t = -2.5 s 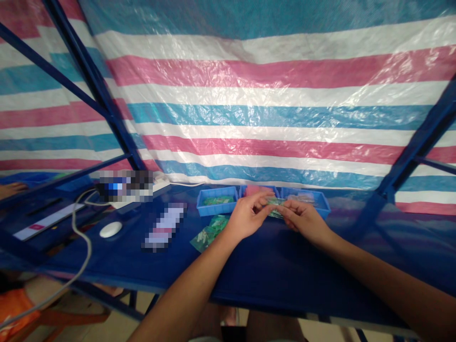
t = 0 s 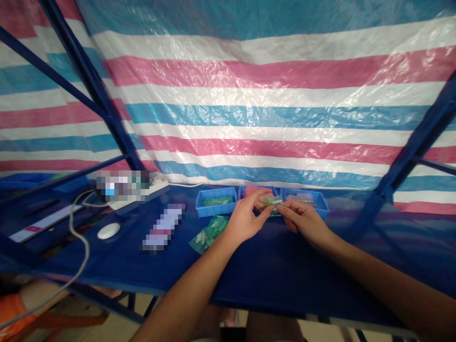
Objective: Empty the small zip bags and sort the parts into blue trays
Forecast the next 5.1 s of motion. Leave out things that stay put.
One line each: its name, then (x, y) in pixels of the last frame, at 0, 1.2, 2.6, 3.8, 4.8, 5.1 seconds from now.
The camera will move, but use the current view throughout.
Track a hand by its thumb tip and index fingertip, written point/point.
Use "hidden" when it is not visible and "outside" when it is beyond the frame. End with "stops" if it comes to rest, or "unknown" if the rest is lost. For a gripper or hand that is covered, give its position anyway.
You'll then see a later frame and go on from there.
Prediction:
small green zip bag: hidden (247, 225) (273, 214) (275, 213) hidden hidden
small green zip bag: hidden hidden hidden hidden (234, 230) (248, 232)
left hand: (275, 210)/(275, 194) (226, 189)/(224, 191) (276, 224)/(280, 206) (274, 216)/(279, 211) (214, 197)/(213, 198) (222, 190)/(223, 187)
right hand: (280, 207)/(280, 215) (261, 249)/(250, 226) (279, 209)/(277, 203) (280, 205)/(285, 220) (257, 269)/(239, 237) (260, 252)/(251, 234)

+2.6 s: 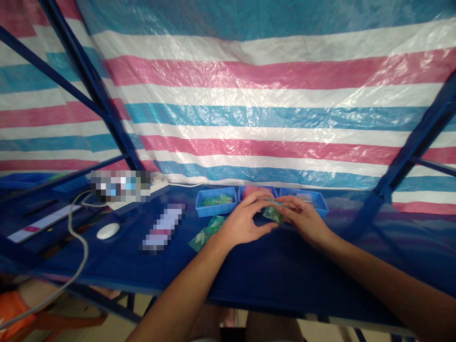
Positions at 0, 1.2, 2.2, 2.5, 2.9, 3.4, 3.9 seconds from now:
small green zip bag: hidden hidden (234, 230) (248, 232) (252, 236) (258, 237) (267, 213)
left hand: (276, 224)/(280, 206) (273, 216)/(279, 211) (214, 197)/(213, 198) (221, 190)/(223, 187) (255, 203)/(259, 204) (262, 209)/(265, 212) (270, 221)/(273, 208)
right hand: (278, 209)/(276, 203) (279, 205)/(285, 220) (257, 268)/(239, 236) (259, 252)/(251, 234) (264, 243)/(253, 236) (267, 247)/(262, 238) (275, 212)/(274, 211)

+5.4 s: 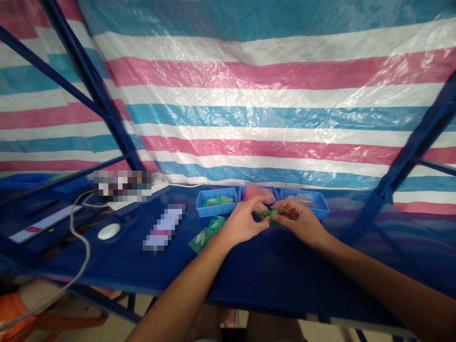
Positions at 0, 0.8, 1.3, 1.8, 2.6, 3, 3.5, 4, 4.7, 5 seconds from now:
small green zip bag: (268, 215) (273, 210) (275, 209) (276, 218) (273, 207) (274, 211) (227, 186) hidden hidden hidden
small green zip bag: (236, 236) (236, 236) (236, 236) (236, 236) (236, 236) (236, 236) (236, 236) (236, 236) (268, 224) (267, 219)
left hand: (270, 220)/(273, 204) (272, 213)/(275, 208) (276, 223)/(281, 207) (270, 218)/(279, 216) (274, 214)/(272, 194) (269, 215)/(278, 213) (226, 186)/(223, 174) (226, 196)/(224, 188) (270, 216)/(272, 205) (269, 216)/(272, 201)
right hand: (274, 217)/(274, 211) (283, 203)/(274, 208) (280, 208)/(277, 195) (278, 210)/(273, 196) (278, 209)/(277, 197) (279, 209)/(275, 202) (280, 206)/(272, 209) (257, 269)/(239, 243) (273, 225)/(266, 223) (274, 216)/(272, 209)

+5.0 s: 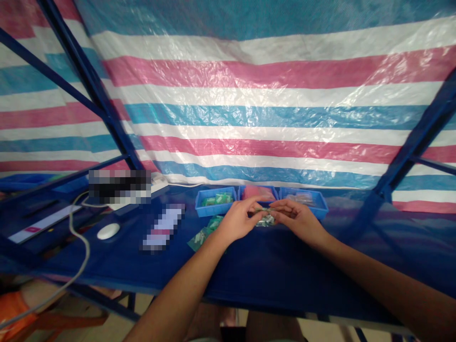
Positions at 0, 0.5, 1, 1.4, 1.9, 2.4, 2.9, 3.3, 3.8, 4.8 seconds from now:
small green zip bag: (266, 219) (271, 215) (268, 211) (273, 212) (270, 209) (268, 205) (272, 214) (269, 207) (267, 203) hidden
left hand: (268, 215)/(271, 200) (270, 217)/(275, 213) (271, 215)/(273, 199) (270, 216)/(275, 212) (278, 224)/(277, 202) (267, 210)/(268, 206) (271, 217)/(278, 211) (270, 209)/(268, 201) (265, 207)/(269, 202) (220, 190)/(225, 187)
right hand: (273, 215)/(271, 209) (277, 212)/(274, 202) (275, 211)/(273, 208) (279, 204)/(273, 207) (279, 205)/(284, 217) (280, 206)/(274, 201) (278, 205)/(288, 218) (279, 205)/(280, 216) (281, 200)/(277, 214) (233, 272)/(217, 241)

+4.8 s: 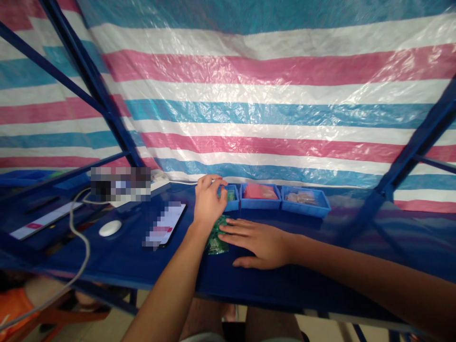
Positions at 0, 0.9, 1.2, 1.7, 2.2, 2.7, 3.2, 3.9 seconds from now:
small green zip bag: (222, 228) (246, 232) (252, 227) (264, 210) (259, 203) (265, 204) (268, 202) (274, 204)
left hand: (222, 188)/(227, 185) (232, 190)/(237, 188) (239, 193)/(246, 192) (260, 214)/(262, 199) (256, 208)/(259, 186) (255, 204)/(260, 188) (267, 203)/(272, 190) (273, 213)/(279, 193)
right hand: (236, 269)/(220, 239) (254, 241)/(244, 236) (259, 232)/(245, 225) (269, 201)/(265, 199) (263, 208)/(265, 201) (262, 210)/(264, 200) (267, 208)/(268, 203) (268, 211)/(266, 203)

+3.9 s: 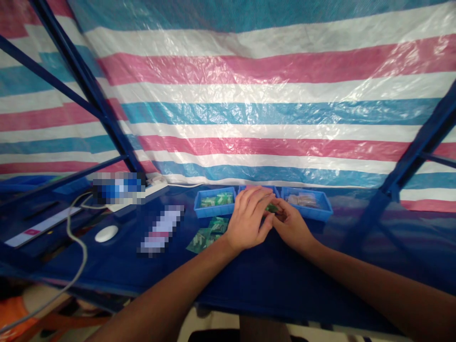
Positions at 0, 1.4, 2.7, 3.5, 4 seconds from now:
small green zip bag: (272, 208) (263, 206) (263, 213) (263, 206) (249, 197)
left hand: (271, 217)/(276, 196) (254, 211)/(261, 205) (262, 221)/(266, 208) (261, 219)/(268, 204) (243, 202)/(250, 194)
right hand: (266, 214)/(264, 206) (263, 213)/(258, 205) (267, 207)/(266, 206) (270, 203)/(272, 215) (271, 201)/(264, 202)

